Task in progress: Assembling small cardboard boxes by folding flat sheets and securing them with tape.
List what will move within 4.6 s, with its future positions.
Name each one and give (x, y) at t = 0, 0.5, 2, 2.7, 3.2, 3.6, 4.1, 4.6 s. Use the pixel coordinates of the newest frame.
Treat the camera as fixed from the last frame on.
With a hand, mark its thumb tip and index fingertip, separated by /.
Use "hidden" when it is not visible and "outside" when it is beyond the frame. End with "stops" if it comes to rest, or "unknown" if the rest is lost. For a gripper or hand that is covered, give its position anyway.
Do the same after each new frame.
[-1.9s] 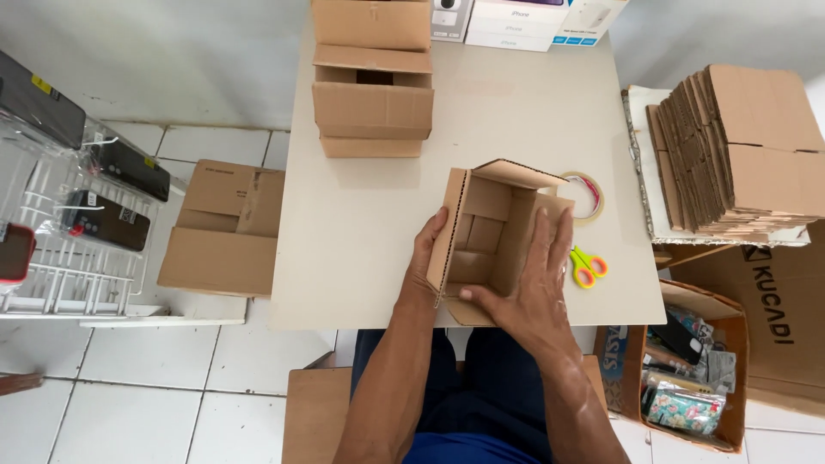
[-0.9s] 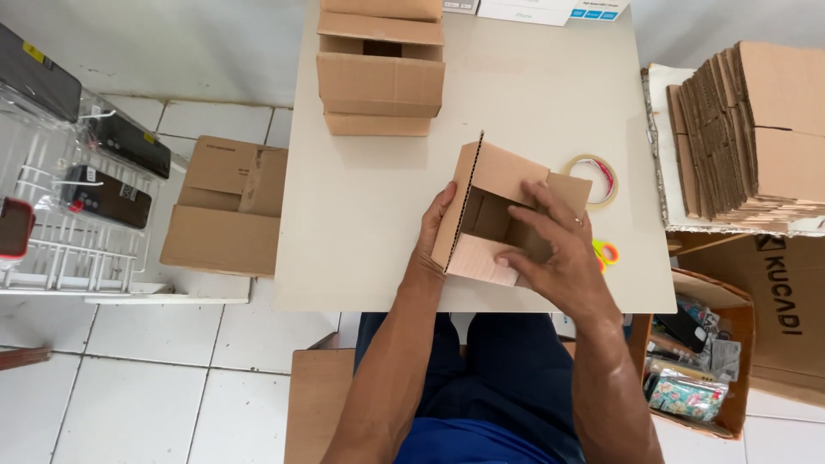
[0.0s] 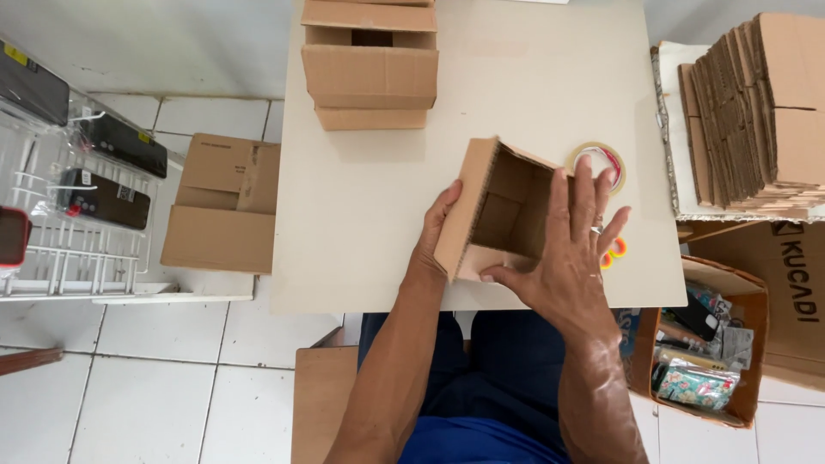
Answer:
small cardboard box: (503, 213) (499, 212) (495, 207) (511, 202) (498, 199) (502, 195) (494, 189) (492, 180)
left hand: (460, 185)/(491, 196) (463, 184)/(492, 195) (459, 184)/(490, 183) (498, 186)/(486, 159) (478, 176)/(449, 149) (482, 179)/(443, 173) (499, 216)/(469, 162) (506, 218)/(471, 163)
right hand: (478, 280)/(559, 173) (484, 268)/(509, 176) (459, 267)/(495, 223) (474, 267)/(547, 215) (537, 244)/(538, 203) (534, 222)/(559, 196) (527, 174)/(547, 153) (516, 179)/(537, 153)

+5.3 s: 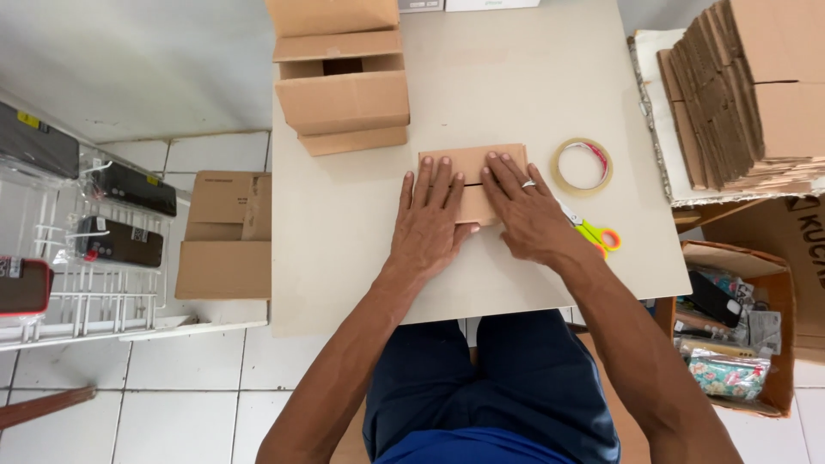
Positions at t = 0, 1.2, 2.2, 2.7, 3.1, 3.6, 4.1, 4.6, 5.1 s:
small cardboard box: (473, 184) (475, 184) (467, 183) (474, 187) (469, 195) (471, 194) (492, 187) (505, 187) (490, 179)
left hand: (478, 228)/(462, 180) (501, 224)/(488, 172) (451, 180)/(417, 157) (449, 177)/(423, 149) (437, 179)/(423, 153) (432, 179)/(424, 154) (452, 180)/(428, 156) (461, 174)/(433, 153) (447, 180)/(414, 153)
right hand: (508, 241)/(485, 176) (501, 172)/(517, 142) (489, 172)/(486, 159) (481, 183)/(488, 158) (480, 187)/(487, 160) (480, 191)/(490, 165) (476, 197)/(491, 172) (478, 207)/(495, 168) (514, 206)/(531, 173)

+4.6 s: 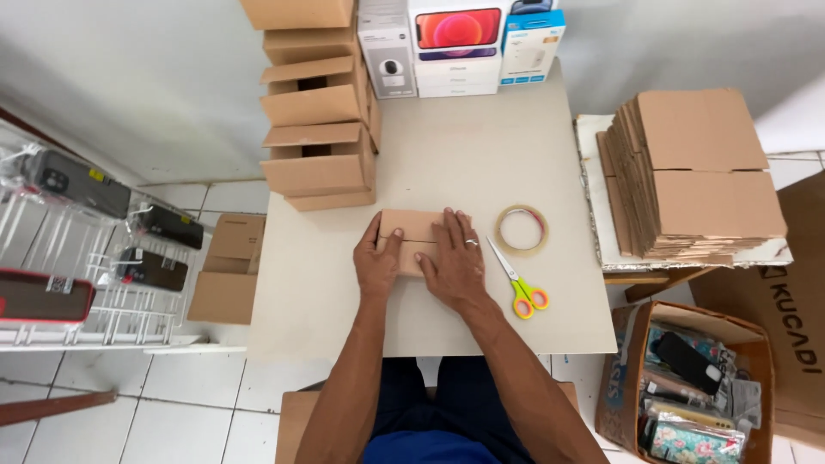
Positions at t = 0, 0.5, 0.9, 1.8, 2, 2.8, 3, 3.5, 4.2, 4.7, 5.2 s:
roll of clear tape: (521, 229) (521, 229) (521, 229) (521, 229) (521, 229) (521, 223) (502, 224) (484, 279) (483, 279) (460, 301) (433, 300)
left hand: (401, 228)/(382, 210) (388, 233)/(367, 208) (388, 253)/(369, 237) (410, 261)/(388, 240) (400, 259)/(376, 238) (356, 241)/(365, 230) (349, 243)/(350, 224) (381, 263)/(394, 234) (402, 287)/(412, 259) (401, 293)/(414, 253) (396, 264)/(405, 255)
right hand: (415, 255)/(435, 223) (448, 255)/(463, 229) (441, 226)/(448, 205) (437, 235)/(456, 212) (424, 260)/(443, 233) (518, 250)/(519, 244) (508, 252)/(507, 245) (520, 310)/(511, 304) (525, 308)/(528, 289) (498, 334)/(496, 334) (463, 331)/(460, 324)

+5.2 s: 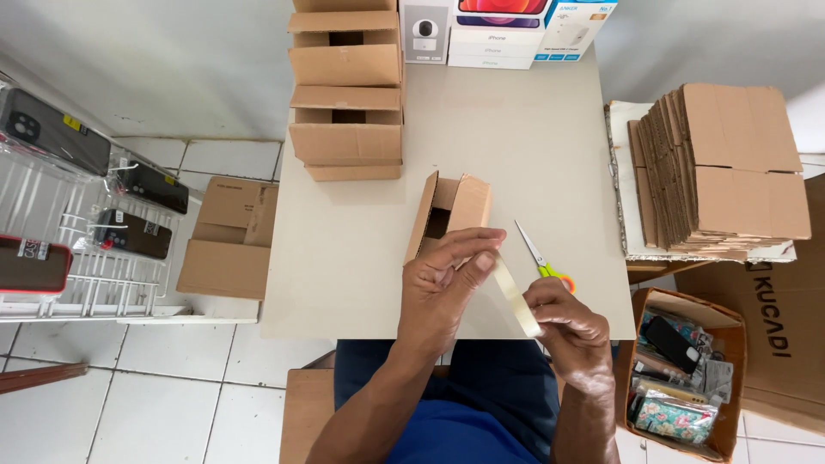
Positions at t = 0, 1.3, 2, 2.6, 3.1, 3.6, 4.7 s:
roll of clear tape: (512, 294) (507, 286) (514, 297) (516, 275) (505, 243) (486, 256) (504, 261)
left hand: (491, 257)/(500, 247) (533, 281)/(539, 268) (530, 332)/(528, 253) (540, 310)/(538, 245) (529, 267)/(530, 201) (507, 272)/(506, 194) (520, 279)/(525, 216)
right hand: (530, 324)/(532, 318) (525, 278)/(527, 265) (535, 275)/(535, 278) (535, 246)/(532, 252) (525, 204)/(524, 212) (519, 207)/(519, 214) (551, 291)/(557, 282)

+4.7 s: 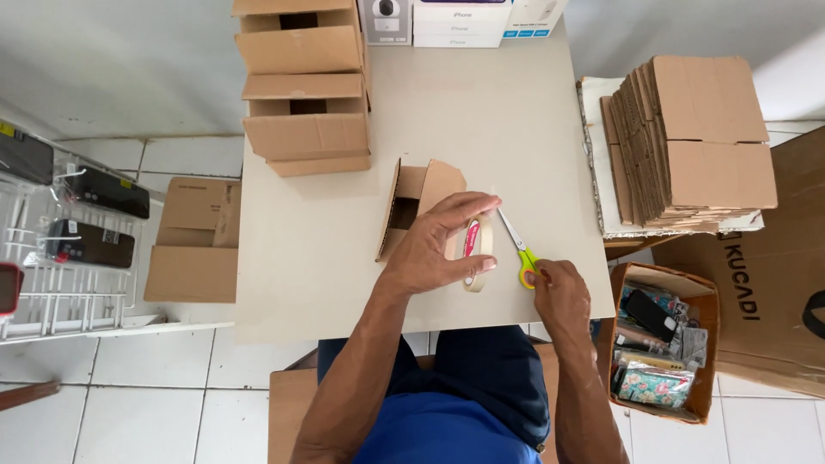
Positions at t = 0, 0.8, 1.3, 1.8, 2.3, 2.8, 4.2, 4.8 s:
roll of clear tape: (477, 253) (466, 257) (468, 261) (472, 267) (472, 272) (471, 273) (481, 289) (474, 287)
scissors with yellow-orange handles: (525, 254) (552, 259) (569, 254) (552, 255) (549, 256) (557, 250) (521, 237) (521, 237)
left hand: (496, 268)/(497, 203) (485, 275)/(484, 204) (485, 274)/(489, 212) (489, 282)/(495, 219) (488, 282)/(490, 209) (488, 284)/(487, 202) (501, 315)/(502, 207) (492, 309)/(492, 207)
right hand: (531, 274)/(536, 265) (566, 288)/(546, 255) (595, 285)/(567, 256) (574, 277)/(548, 260) (569, 273)/(542, 259) (568, 270)/(559, 254) (501, 260)/(497, 253) (514, 261)/(510, 259)

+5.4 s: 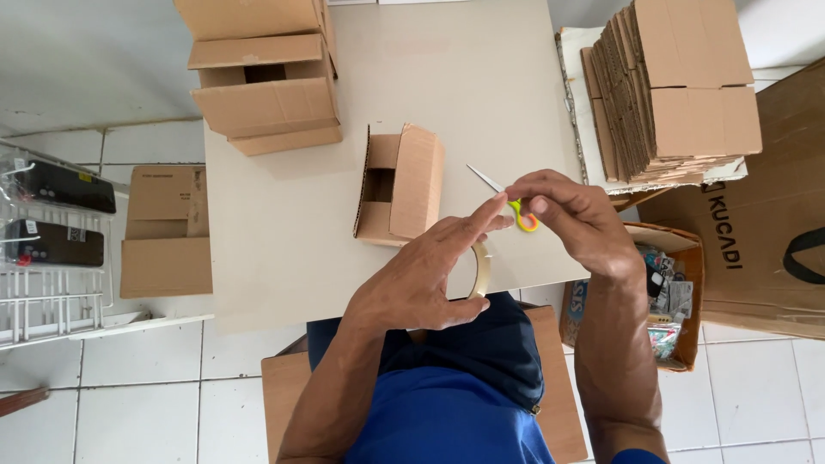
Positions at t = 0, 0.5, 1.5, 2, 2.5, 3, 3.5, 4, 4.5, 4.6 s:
small cardboard box: (398, 184) (398, 184) (398, 184) (398, 184) (377, 179) (374, 174) (370, 175) (374, 174) (368, 175) (367, 175)
roll of clear tape: (469, 273) (474, 276) (457, 249) (451, 240) stops
small piece of clear tape: (503, 196) (507, 206) (523, 207) hidden hidden hidden (394, 160) (392, 167) (385, 167) (383, 166)
left hand: (480, 309)/(501, 196) (486, 312)/(505, 200) (501, 249)/(496, 203) (350, 185)/(346, 168) (363, 183)/(339, 170) (377, 174)/(332, 164) (369, 185)/(336, 162) (389, 180)/(354, 161) (387, 184)/(361, 174) (386, 183)/(362, 176)
right hand: (532, 200)/(508, 195) (515, 216)/(510, 217) (540, 212)/(525, 199) (422, 209)/(458, 160) (398, 206)/(438, 148) (403, 190)/(426, 143) (400, 163)/(394, 151) (395, 164)/(392, 154) (393, 163)/(387, 162) (388, 164)/(384, 163)

